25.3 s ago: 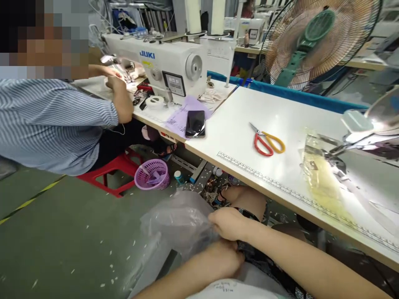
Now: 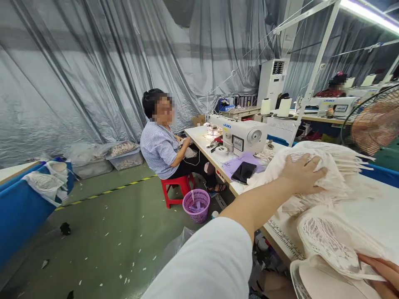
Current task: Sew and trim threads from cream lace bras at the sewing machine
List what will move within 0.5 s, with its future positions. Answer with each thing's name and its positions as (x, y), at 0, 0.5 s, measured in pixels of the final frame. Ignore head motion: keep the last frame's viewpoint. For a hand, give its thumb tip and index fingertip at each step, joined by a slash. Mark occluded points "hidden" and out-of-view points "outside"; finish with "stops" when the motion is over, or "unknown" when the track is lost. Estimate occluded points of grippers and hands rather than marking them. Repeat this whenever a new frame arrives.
cream lace bra: (352, 286) (336, 272)
left hand: (328, 187)/(328, 171) (345, 209)/(340, 199)

